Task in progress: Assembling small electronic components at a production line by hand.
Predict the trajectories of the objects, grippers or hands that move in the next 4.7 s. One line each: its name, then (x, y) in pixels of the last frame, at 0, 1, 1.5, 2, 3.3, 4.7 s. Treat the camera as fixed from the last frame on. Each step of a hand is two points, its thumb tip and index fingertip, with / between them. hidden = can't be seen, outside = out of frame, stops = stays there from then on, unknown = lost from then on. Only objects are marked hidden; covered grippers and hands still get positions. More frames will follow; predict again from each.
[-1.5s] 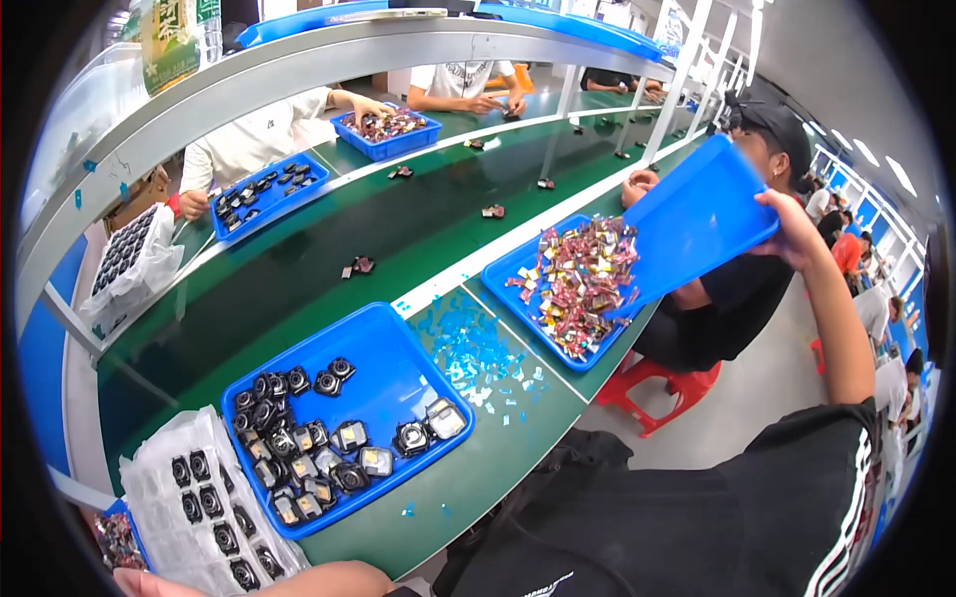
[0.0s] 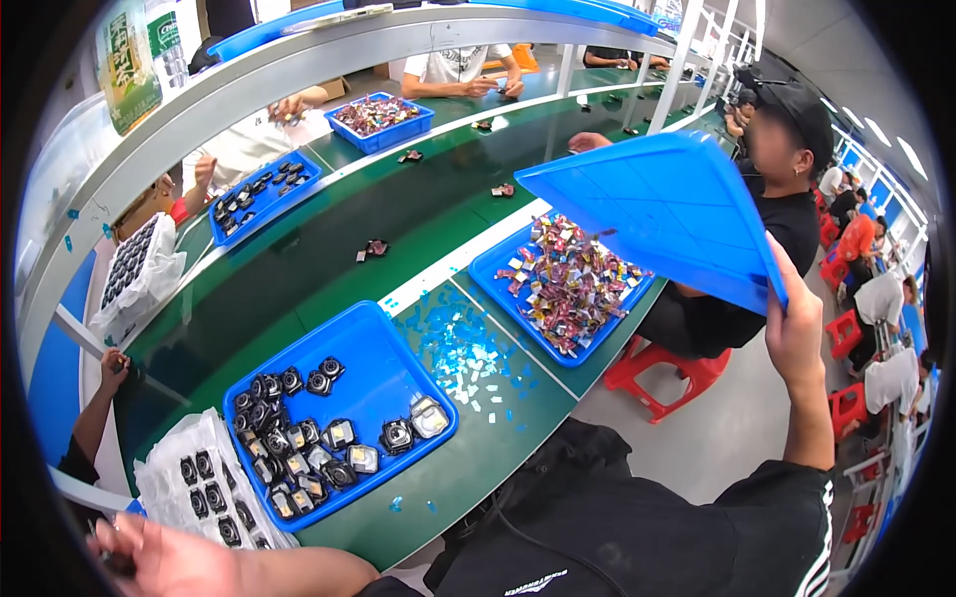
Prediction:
empty blue plastic tray: (665, 209) (589, 246) (586, 258) (587, 259) outside outside
small black plastic housing: hidden (458, 279) (454, 276) (447, 308) hidden (433, 344)
small pink flex circuit piece: hidden (493, 305) (486, 320) (479, 316) (386, 262) (462, 344)
right hand: (773, 287)/(771, 237) (718, 328)/(711, 311) (708, 334)/(702, 316) (688, 344)/(684, 311) (604, 28)/(588, 32) (478, 347)/(474, 339)

